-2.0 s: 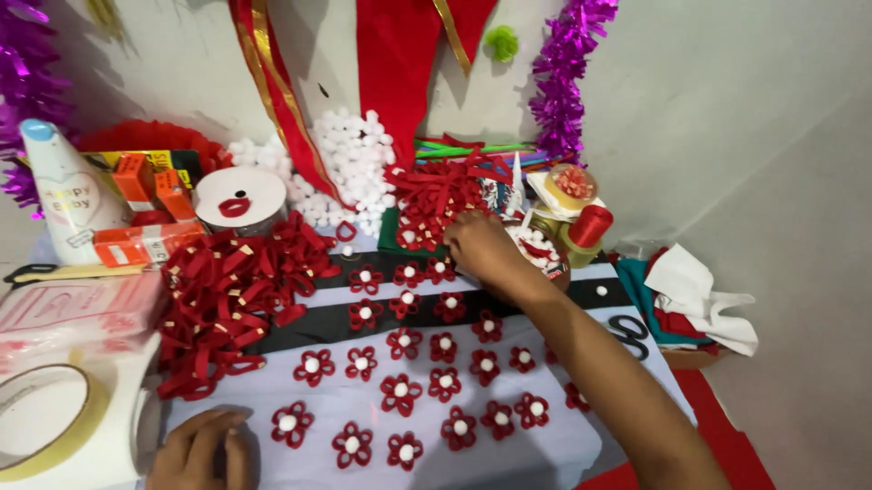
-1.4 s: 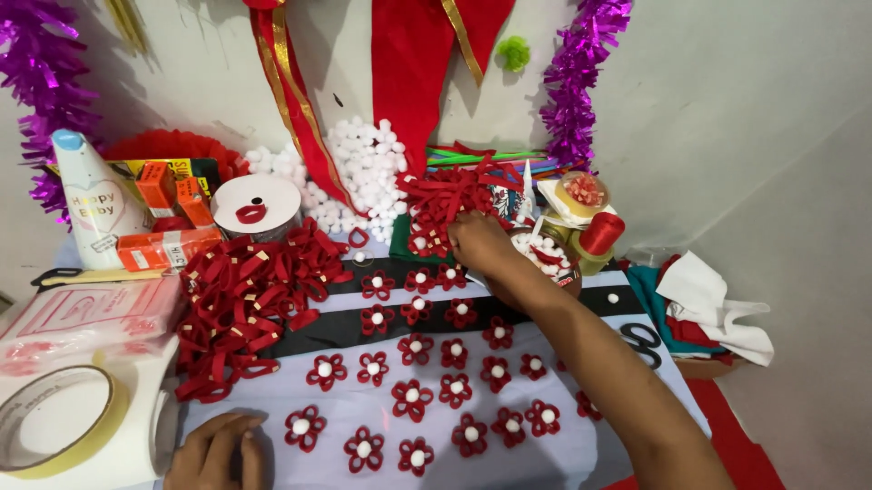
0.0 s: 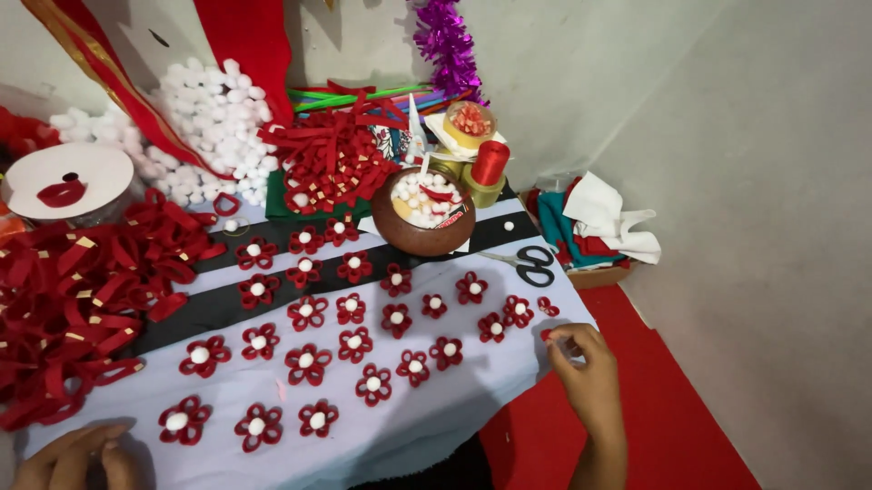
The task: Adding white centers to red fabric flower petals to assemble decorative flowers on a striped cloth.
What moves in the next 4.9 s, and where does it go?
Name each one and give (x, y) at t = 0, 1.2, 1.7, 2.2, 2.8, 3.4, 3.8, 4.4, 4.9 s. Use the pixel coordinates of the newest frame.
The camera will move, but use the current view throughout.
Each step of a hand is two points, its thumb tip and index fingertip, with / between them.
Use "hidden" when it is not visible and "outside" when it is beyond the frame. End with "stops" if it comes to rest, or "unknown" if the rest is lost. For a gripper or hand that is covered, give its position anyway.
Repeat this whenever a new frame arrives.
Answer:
small red fabric petal: (546, 335) (551, 316) (554, 317) (495, 338) stops
left hand: (107, 439)/(119, 420) (123, 470)/(134, 424) (129, 477)/(132, 427) (126, 476)/(134, 429) (99, 439)/(112, 425) (100, 448)/(116, 427) (104, 445)/(120, 426) stops
right hand: (551, 344)/(548, 340) (554, 325)/(552, 315) (556, 325)/(560, 314) (562, 310)/(558, 304) (420, 261)/(418, 258) (347, 195)/(344, 197) (329, 197)/(315, 186) (328, 185)/(324, 178) (317, 163)/(329, 162)

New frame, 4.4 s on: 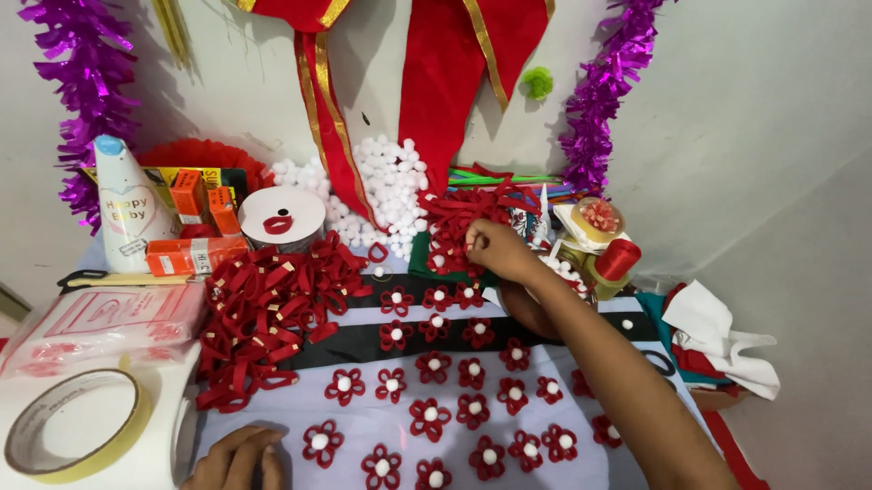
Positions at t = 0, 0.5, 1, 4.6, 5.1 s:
small red fabric petal: (473, 244) (476, 248) (486, 238) (672, 425) (671, 424)
right hand: (472, 255)/(471, 249) (473, 236)/(482, 237) (487, 226)/(493, 229) (655, 418)/(653, 415) (678, 426)/(671, 419)

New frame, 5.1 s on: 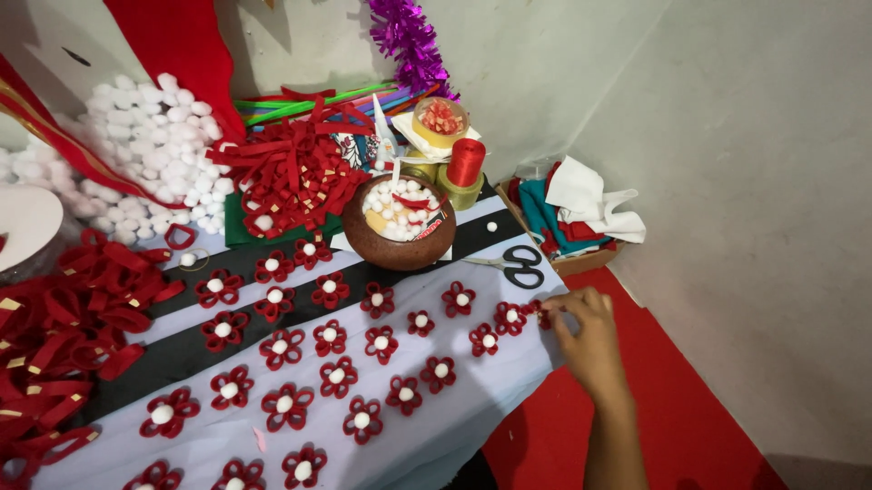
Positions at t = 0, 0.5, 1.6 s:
right hand: (550, 314)/(543, 310) (457, 307)/(448, 305) (321, 237)/(327, 243)

